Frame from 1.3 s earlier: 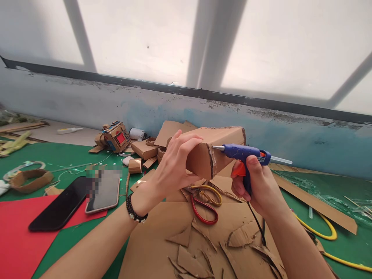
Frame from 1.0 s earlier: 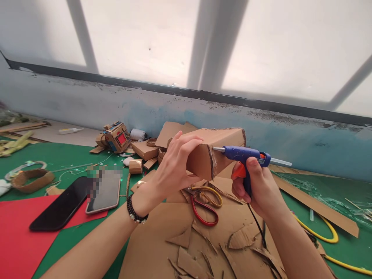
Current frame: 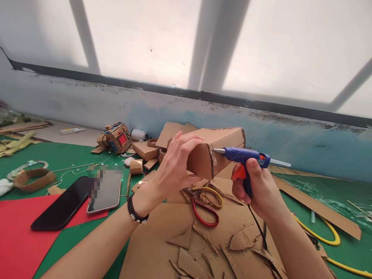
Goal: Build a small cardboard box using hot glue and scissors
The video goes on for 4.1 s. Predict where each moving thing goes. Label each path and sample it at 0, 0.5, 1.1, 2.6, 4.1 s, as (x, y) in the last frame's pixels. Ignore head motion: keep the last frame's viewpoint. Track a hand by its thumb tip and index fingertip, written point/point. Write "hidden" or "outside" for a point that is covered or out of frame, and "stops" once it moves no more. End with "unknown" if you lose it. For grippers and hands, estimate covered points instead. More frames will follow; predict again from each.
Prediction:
left hand: (205, 170)/(207, 144) (205, 170)/(207, 144) (206, 169)/(206, 143) (203, 169)/(208, 143) (197, 169)/(207, 143)

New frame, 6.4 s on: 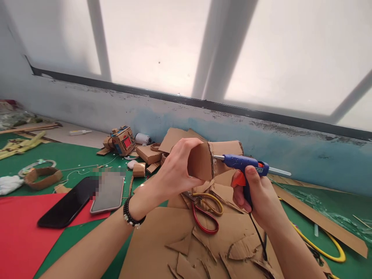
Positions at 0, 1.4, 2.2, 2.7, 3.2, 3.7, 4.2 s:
small brown cardboard box: (210, 159) (210, 157) (207, 146) (201, 142) (199, 142) (195, 144) (188, 142)
blue hot glue gun: (245, 166) (245, 165) (242, 167) (239, 169) (240, 170) (246, 181) (236, 190)
left hand: (200, 175)/(204, 146) (203, 175)/(201, 143) (201, 166)/(197, 142) (200, 161)/(193, 140) (200, 161)/(192, 140) (197, 162)/(192, 138) (194, 155)/(191, 136)
right hand: (245, 164)/(235, 183) (246, 163)/(235, 184) (242, 167)/(227, 183) (240, 171)/(221, 185) (240, 172)/(222, 187) (231, 180)/(224, 187) (221, 188)/(226, 191)

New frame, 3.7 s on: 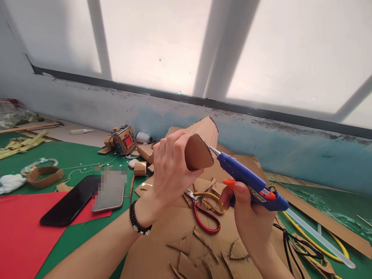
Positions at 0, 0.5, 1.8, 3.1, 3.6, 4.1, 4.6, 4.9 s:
small brown cardboard box: (196, 143) (189, 141) (192, 146) (187, 144) (190, 144) (187, 143) stops
blue hot glue gun: (248, 181) (238, 190) (235, 189) (227, 190) (230, 191) (229, 190) stops
left hand: (198, 161)/(193, 137) (195, 155)/(192, 136) (198, 162)/(198, 142) (194, 159)/(196, 139) (194, 162)/(201, 143) stops
right hand: (233, 180)/(225, 187) (223, 188)/(228, 191) (237, 188)/(231, 192) (226, 190)/(227, 194) (234, 190)/(231, 197) stops

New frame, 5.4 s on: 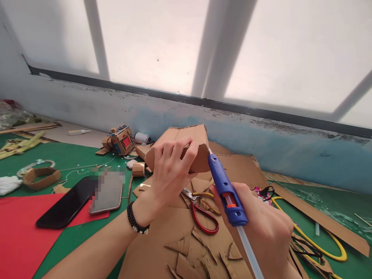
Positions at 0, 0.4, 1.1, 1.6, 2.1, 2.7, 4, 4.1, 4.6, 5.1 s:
small brown cardboard box: (183, 146) (184, 148) (185, 149) (185, 150) (185, 151) (185, 151) (182, 150) (182, 150) (184, 148) (203, 151)
blue hot glue gun: (225, 188) (225, 188) (225, 188) (225, 188) (225, 188) (226, 188) (226, 187) (226, 186) (274, 174) (295, 181)
left hand: (191, 160)/(197, 144) (191, 162)/(200, 146) (194, 164)/(200, 146) (195, 164)/(200, 147) (195, 165)/(201, 148) (193, 165)/(201, 148) (192, 163)/(203, 149) (192, 163)/(203, 150) (188, 161)/(203, 146) (195, 163)/(202, 141)
right hand: (226, 188)/(226, 196) (223, 189)/(228, 198) (223, 189)/(225, 194) (224, 189)/(226, 194) (224, 189)/(226, 196) (223, 190)/(226, 196) (226, 189)/(228, 197) (228, 188)/(228, 198) (253, 171)/(269, 187) (272, 177)/(279, 189)

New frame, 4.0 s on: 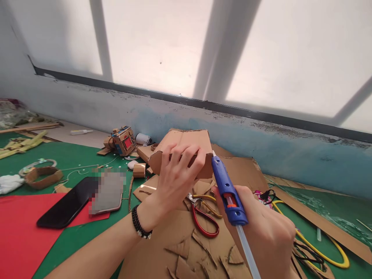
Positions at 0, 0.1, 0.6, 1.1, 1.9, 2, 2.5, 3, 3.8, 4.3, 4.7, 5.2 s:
small brown cardboard box: (184, 152) (183, 152) (186, 150) (204, 153) (220, 163) (221, 164) (218, 164) (216, 160) (210, 172) (209, 172) (213, 175) (212, 176)
blue hot glue gun: (227, 189) (227, 189) (275, 177) (297, 185) (259, 170) (260, 170) (252, 169) (245, 170) (255, 166) (228, 168) stops
left hand: (194, 165)/(204, 151) (194, 165)/(205, 152) (189, 163)/(204, 148) (196, 165)/(204, 144) (199, 176)/(216, 154) (198, 176)/(216, 155) (201, 175)/(212, 153) (208, 176)/(204, 143) (207, 169)/(191, 153) (205, 181)/(195, 153) (204, 188)/(201, 159) (204, 189)/(201, 158)
right hand: (227, 191)/(229, 200) (229, 191)/(229, 201) (255, 174)/(270, 191) (273, 180)/(280, 192) (276, 165)/(245, 194) (273, 164)/(244, 192) (256, 163)/(240, 187) (248, 164)/(242, 199) (261, 162)/(239, 180) (221, 173)/(216, 172) (232, 168)/(225, 186) (230, 167)/(230, 189)

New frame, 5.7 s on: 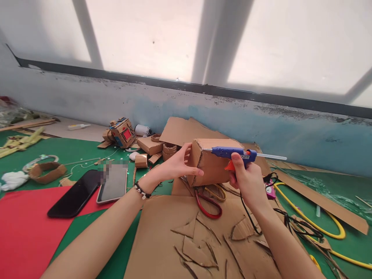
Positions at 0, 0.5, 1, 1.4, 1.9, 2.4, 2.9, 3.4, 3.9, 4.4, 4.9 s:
blue hot glue gun: (233, 155) (233, 155) (232, 155) (227, 159) (233, 156) stops
right hand: (231, 152)/(234, 178) (231, 152)/(231, 174) (231, 151)/(234, 177) (225, 156)/(231, 179) (233, 153)/(234, 174) (242, 153)/(229, 174) (241, 150)/(232, 171) stops

